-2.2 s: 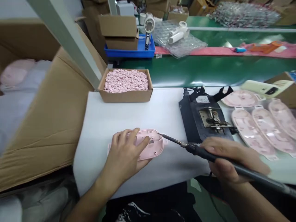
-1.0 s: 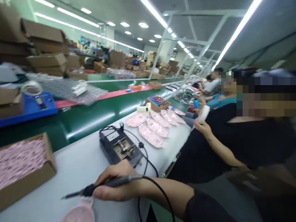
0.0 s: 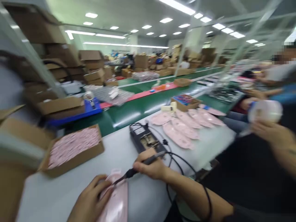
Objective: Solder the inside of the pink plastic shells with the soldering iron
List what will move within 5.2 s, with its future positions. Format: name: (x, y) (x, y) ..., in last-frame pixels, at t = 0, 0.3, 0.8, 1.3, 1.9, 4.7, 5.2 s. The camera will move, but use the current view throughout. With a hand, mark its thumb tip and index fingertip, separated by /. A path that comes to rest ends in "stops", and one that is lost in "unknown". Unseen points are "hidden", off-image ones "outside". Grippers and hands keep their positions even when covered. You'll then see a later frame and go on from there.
black soldering iron: (141, 165) (136, 172) (140, 176) (138, 177) (139, 178) hidden hidden
pink oval plastic shell: (113, 202) outside outside outside outside hidden (208, 110)
left hand: (110, 188)/(114, 187) (110, 196)/(114, 190) stops
right hand: (130, 167)/(134, 172) (130, 170)/(134, 176) (130, 173)/(136, 179) (130, 175)/(136, 180) (130, 176)/(136, 180) unknown

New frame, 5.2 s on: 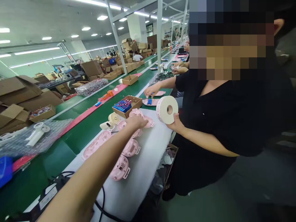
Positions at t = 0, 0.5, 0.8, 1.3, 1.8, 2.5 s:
pink oval plastic shell: (142, 118) (127, 138) (127, 138) hidden hidden hidden
left hand: (147, 120)/(139, 116) (138, 140)/(134, 133) outside outside outside outside
right hand: (165, 128)/(157, 123) outside outside outside outside unknown

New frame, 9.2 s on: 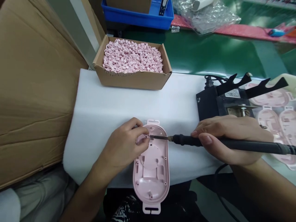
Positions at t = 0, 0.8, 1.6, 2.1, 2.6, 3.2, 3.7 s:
black soldering iron: (217, 143) (210, 141) (209, 140) (211, 145) (212, 148) (236, 170) (276, 205)
pink oval plastic shell: (151, 165) (151, 163) (151, 162) (157, 162) hidden outside hidden
left hand: (145, 137)/(149, 136) (145, 137)/(150, 135) (145, 137)/(150, 134) (142, 138)/(148, 128) outside outside outside
right hand: (197, 131)/(203, 142) (192, 130)/(198, 140) (193, 129)/(197, 138) unknown

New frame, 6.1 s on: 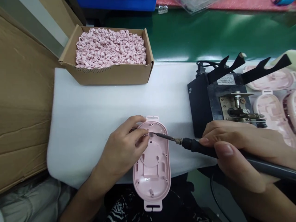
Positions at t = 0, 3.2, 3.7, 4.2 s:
black soldering iron: (222, 154) (239, 172) (245, 177) (250, 181)
pink oval plastic shell: (152, 163) hidden outside (275, 116)
right hand: (213, 141)/(213, 154) (226, 173)/(230, 160) (188, 144)/(190, 133) (232, 163)/(220, 164)

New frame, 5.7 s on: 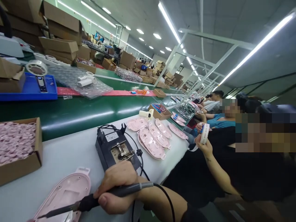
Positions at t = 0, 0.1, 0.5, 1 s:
black soldering iron: (104, 197) (108, 194) (116, 199) (109, 215)
right hand: (97, 204)/(96, 197) (95, 201)/(100, 193) (107, 202)/(98, 208) (97, 212)/outside

